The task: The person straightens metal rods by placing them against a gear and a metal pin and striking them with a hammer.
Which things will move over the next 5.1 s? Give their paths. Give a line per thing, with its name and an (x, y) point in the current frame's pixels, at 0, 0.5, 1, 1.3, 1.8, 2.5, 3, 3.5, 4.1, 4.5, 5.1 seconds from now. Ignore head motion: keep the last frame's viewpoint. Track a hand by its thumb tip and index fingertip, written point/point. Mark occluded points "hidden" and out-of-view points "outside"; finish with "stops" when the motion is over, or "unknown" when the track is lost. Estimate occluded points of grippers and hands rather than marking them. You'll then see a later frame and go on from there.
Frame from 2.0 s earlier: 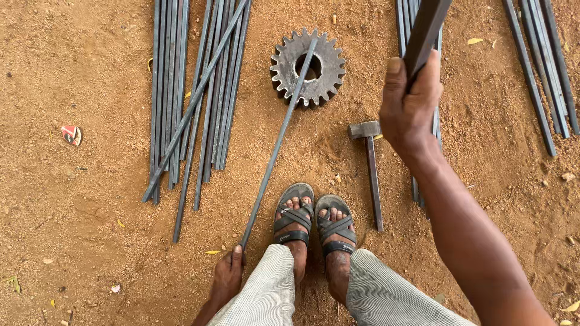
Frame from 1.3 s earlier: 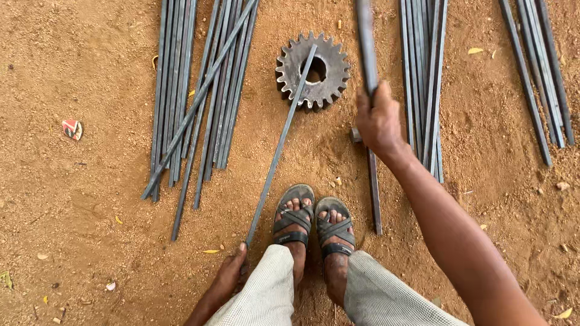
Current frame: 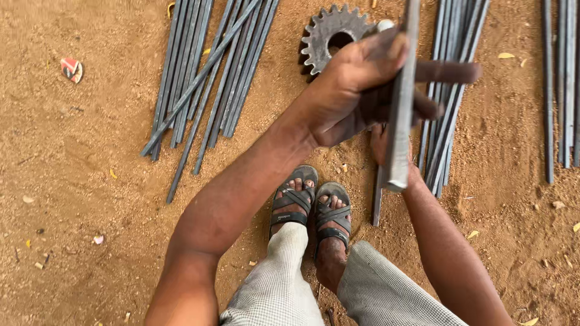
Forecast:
long square steel rod: (405, 81) (419, 90) (425, 94) (416, 92) (315, 81) (304, 98) (304, 106) (316, 92) (381, 105) (412, 111) (375, 110)
round-headed hammer with long metal handle: (382, 31) (385, 34) (387, 37) (388, 30) (378, 81) (397, 66) (413, 65) (378, 95) (370, 52) (380, 125) (378, 106)
left hand: (397, 46)/(426, 31) (404, 41)/(438, 12) (404, 40)/(451, 21) (392, 33)/(442, 16) (283, 147)/(285, 159) (245, 199)/(241, 194) (240, 214)/(241, 212) (263, 187)/(264, 194) (372, 64)/(400, 61) (398, 25)/(439, 21) (367, 45)/(397, 43)
right hand: (375, 125)/(383, 123) (381, 126)/(390, 115) (373, 127)/(379, 118) (377, 127)/(386, 120) (375, 125)/(381, 134) (377, 98)/(380, 103) (383, 96)/(386, 101) (373, 135)/(379, 144) (369, 139)/(374, 142) (372, 138)/(385, 142) (369, 137)/(381, 141)

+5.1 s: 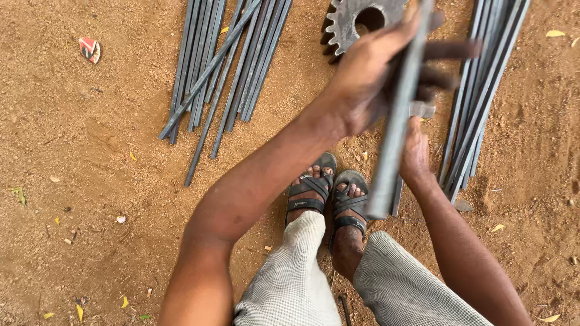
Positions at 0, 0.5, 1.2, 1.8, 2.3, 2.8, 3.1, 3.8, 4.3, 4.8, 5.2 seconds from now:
long square steel rod: (405, 95) (318, 92) (327, 79) (364, 75) (450, 96) (455, 100) (364, 93) (315, 103) (300, 125) (291, 136) (323, 85)
round-headed hammer with long metal handle: (403, 91) (402, 73) (407, 57) (395, 75) (398, 116) (399, 121) (397, 77) (412, 63) (397, 45) (391, 50) (394, 80)
left hand: (402, 22)/(436, 20) (286, 145)/(290, 156) (267, 183)/(260, 167) (349, 97)/(367, 110) (435, 6)/outside (447, 6)/(492, 0) (366, 72)/(383, 78) (241, 232)/(238, 224) (238, 235)/(237, 229) (235, 238)/(235, 233) (264, 194)/(265, 200)
right hand: (391, 124)/(403, 128) (395, 116)/(399, 127) (395, 103)/(397, 113) (387, 120)/(391, 127) (391, 124)/(403, 126) (391, 124)/(402, 128) (389, 123)/(398, 127) (400, 114)/(401, 125) (393, 89)/(396, 100) (391, 93)/(392, 105) (388, 122)/(391, 131)

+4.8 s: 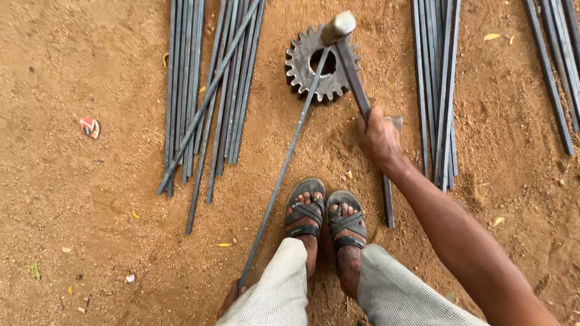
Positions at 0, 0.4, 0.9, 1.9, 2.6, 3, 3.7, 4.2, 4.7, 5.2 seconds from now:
long square steel rod: (284, 168) (303, 117) (328, 96) (408, 103) (370, 110) (314, 112) (307, 121) (319, 100) (374, 111) (389, 109)
round-headed hammer with long metal handle: (353, 77) (364, 101) (362, 100) (355, 62) (350, 65) (365, 99) (368, 79) (365, 99) (363, 80) (361, 61)
left hand: (246, 279)/(246, 274) (267, 229)/(269, 235) (316, 154)/(328, 155) (371, 81)/(410, 77) (342, 80)/(377, 79) (287, 194)/(290, 204) (277, 220)/(269, 207) (297, 187)/(303, 187) (355, 97)/(385, 104) (364, 92)/(400, 98)
right hand: (363, 114)/(367, 124) (369, 139)/(374, 147) (366, 138)/(372, 144) (361, 152)/(365, 139) (361, 150)/(359, 146) (369, 139)/(376, 144) (368, 116)/(373, 122) (371, 137)/(377, 145) (371, 149)/(374, 144) (367, 151)/(366, 139)

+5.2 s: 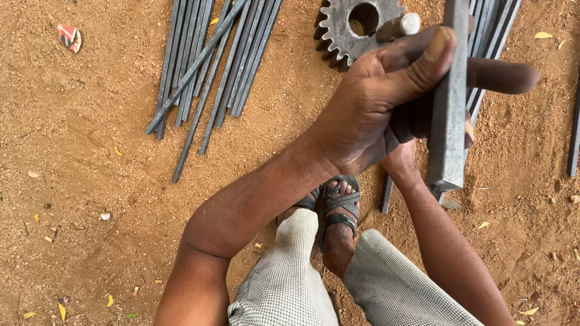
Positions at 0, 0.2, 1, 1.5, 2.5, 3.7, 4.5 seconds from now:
long square steel rod: (452, 86) (460, 88) (466, 86) (339, 75) (320, 104) (355, 82) (441, 90)
round-headed hammer with long metal handle: (397, 29) (398, 30) (402, 28) (396, 75) (518, 51) (394, 79) hidden
left hand: (433, 57)/(467, 76) (431, 64)/(472, 70) (434, 66)/(481, 54) (333, 93)/(337, 105) (248, 225)/(248, 245) (349, 96)/(355, 112) (421, 18)/(462, 36)
right hand: (375, 132)/(377, 119) (371, 135)/(380, 116) (377, 132)/(385, 126) (386, 118)/(393, 123) (430, 87)/(429, 92) (386, 122)/(391, 129) (384, 126)/(396, 120)

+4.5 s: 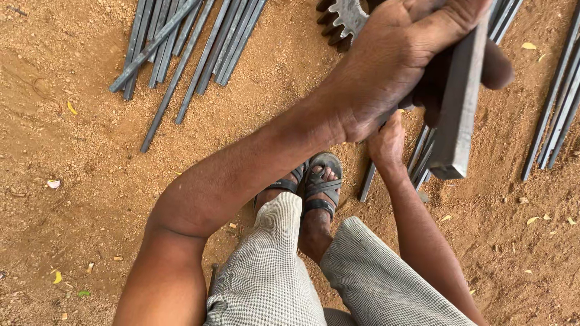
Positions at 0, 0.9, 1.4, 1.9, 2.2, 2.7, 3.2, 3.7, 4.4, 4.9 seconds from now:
long square steel rod: (464, 83) (480, 87) (483, 85) (333, 68) (362, 24) (365, 12) (364, 8) (390, 33) (485, 14) (501, 15)
round-headed hammer with long metal handle: hidden hidden hidden (392, 69) (390, 68) (406, 53) (400, 51) (387, 75) (386, 110) (387, 113)
left hand: outside/(493, 27) (473, 4)/(493, 34) (466, 12)/(494, 35) (315, 91)/(327, 92) (338, 56)/(330, 49) (360, 29)/(339, 32) (352, 34)/(341, 38) (386, 1)/(408, 30) outside outside/(506, 1)
right hand: (370, 114)/(382, 111) (366, 118)/(379, 108) (371, 116)/(380, 114) (377, 111)/(381, 119) (372, 113)/(375, 117) (383, 109)/(383, 118) (378, 100)/(380, 109) (370, 117)/(374, 124) (377, 114)/(382, 122) (377, 114)/(383, 124)

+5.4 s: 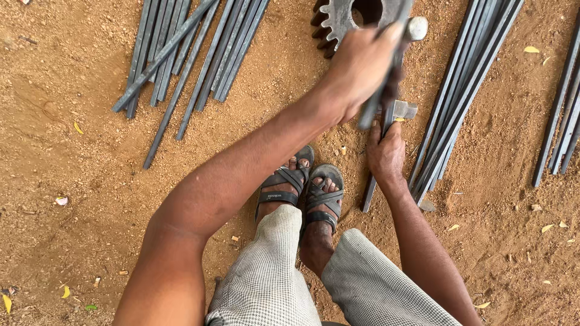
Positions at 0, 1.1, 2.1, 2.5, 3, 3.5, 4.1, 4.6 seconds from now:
long square steel rod: (390, 56) (321, 83) (445, 99) (462, 102) (429, 101) (463, 101) (486, 105) (493, 109)
round-headed hammer with long metal handle: (392, 86) (386, 51) (404, 31) (407, 28) (407, 27) (411, 26) (406, 27) (406, 35)
left hand: (390, 44)/(397, 59) (277, 140)/(286, 163) (432, 44)/(466, 79) (450, 40)/(475, 91) (429, 40)/(461, 60) (473, 39)/(467, 30) (510, 57)/(488, 16) (518, 62)/(493, 42)
right hand: (377, 124)/(382, 132) (377, 99)/(380, 109) (377, 135)/(382, 137) (378, 138)/(383, 140) (384, 131)/(390, 134) (383, 134)/(389, 136) stops

